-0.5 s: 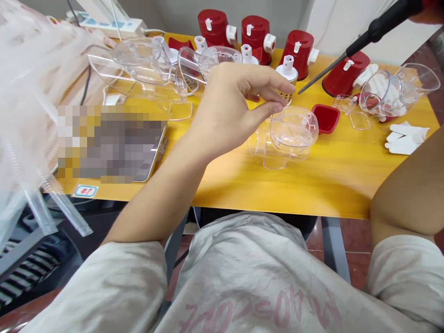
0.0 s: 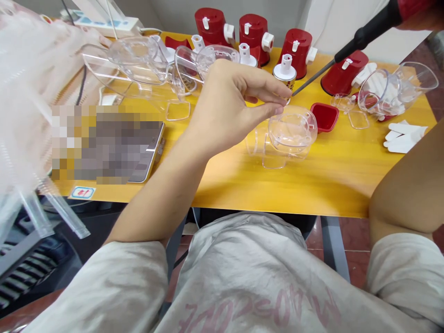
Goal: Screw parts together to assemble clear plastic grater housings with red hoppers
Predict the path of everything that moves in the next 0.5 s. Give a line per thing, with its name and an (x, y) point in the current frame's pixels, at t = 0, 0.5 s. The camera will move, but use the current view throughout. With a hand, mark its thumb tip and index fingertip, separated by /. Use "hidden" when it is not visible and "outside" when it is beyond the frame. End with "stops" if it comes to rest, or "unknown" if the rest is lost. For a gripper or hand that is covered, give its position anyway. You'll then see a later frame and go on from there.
left hand: (294, 111)/(290, 101) (279, 134)/(289, 91)

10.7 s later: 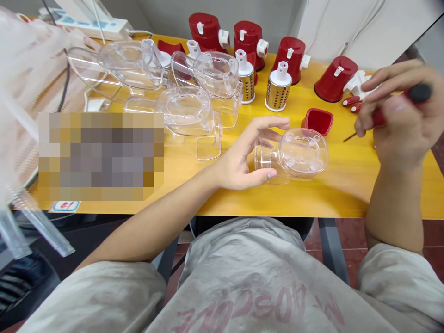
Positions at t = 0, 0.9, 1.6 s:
red and black screwdriver: (385, 113) (322, 114) (324, 111)
left hand: (272, 186)/(283, 121) (290, 142)/(288, 109) unknown
right hand: (386, 97)/(360, 98) (322, 115)/(312, 110) (335, 114)/(317, 105)

